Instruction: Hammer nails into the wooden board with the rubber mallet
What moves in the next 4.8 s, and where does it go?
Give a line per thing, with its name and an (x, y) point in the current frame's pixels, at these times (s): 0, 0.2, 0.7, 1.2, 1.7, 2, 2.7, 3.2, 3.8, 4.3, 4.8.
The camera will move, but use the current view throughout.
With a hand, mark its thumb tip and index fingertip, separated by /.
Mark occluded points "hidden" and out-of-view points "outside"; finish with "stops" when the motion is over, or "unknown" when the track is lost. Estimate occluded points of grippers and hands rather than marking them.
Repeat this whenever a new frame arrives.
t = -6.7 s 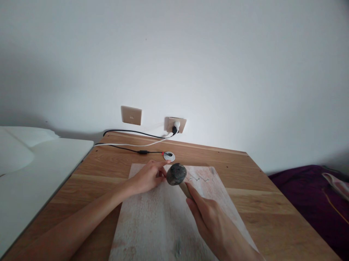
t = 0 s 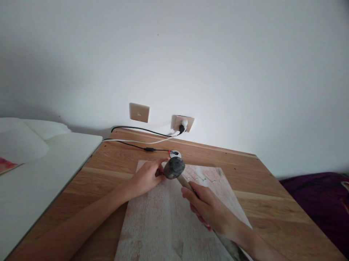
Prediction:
rubber mallet with wooden handle: (184, 182) (184, 181) (184, 184) (183, 185) (185, 183) (185, 184) (192, 187) (206, 206) (221, 224) stops
left hand: (163, 176)/(171, 161) (164, 177)/(171, 159) (162, 176)/(171, 156) (164, 177)/(172, 159) (164, 176)/(172, 158) (163, 176)/(172, 158) (169, 183)/(172, 160) (170, 183)/(173, 169) (187, 204)/(185, 201) (194, 232)/(187, 216) (192, 240)/(186, 227)
right hand: (181, 188)/(188, 200) (183, 188)/(190, 199) (181, 191)/(189, 203) (181, 192)/(189, 204) (182, 189)/(190, 201) (182, 191)/(190, 204) (187, 192)/(194, 207) unknown

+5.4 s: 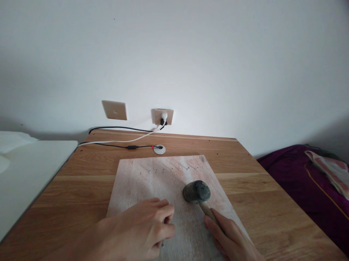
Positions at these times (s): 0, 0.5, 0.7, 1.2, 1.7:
left hand: (163, 239)/(162, 243) (170, 237)/(166, 241) (172, 236)/(165, 241) (159, 198)/(163, 200) (139, 168)/(140, 170)

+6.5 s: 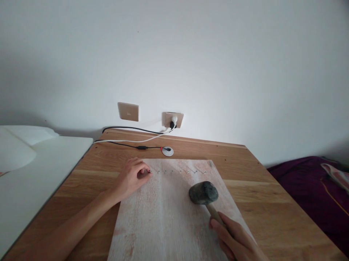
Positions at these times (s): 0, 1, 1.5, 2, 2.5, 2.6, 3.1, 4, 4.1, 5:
rubber mallet with wooden handle: (212, 209) (164, 179) (165, 179) (165, 178) (165, 178) (164, 180) (167, 176) (166, 177) (165, 178) (163, 180)
right hand: (211, 216)/(209, 216) (161, 186)/(167, 197) (163, 185)/(168, 196) (161, 185)/(168, 196) (161, 185)/(166, 196) (162, 187)/(167, 198) (164, 184)/(168, 194) (163, 185)/(167, 195) (162, 185)/(166, 196) (159, 186)/(164, 197)

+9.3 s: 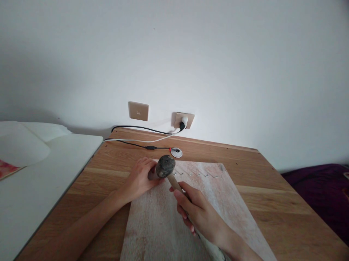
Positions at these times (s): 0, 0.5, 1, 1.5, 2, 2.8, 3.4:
rubber mallet with wooden handle: (174, 183) (175, 184) (175, 184) (174, 183) (175, 182) (176, 181) (181, 178)
right hand: (171, 190)/(173, 200) (172, 190)/(173, 201) (173, 189)/(175, 199) (172, 189)/(174, 199) (172, 189)/(173, 200) (173, 186)/(174, 197) (178, 182)/(177, 190)

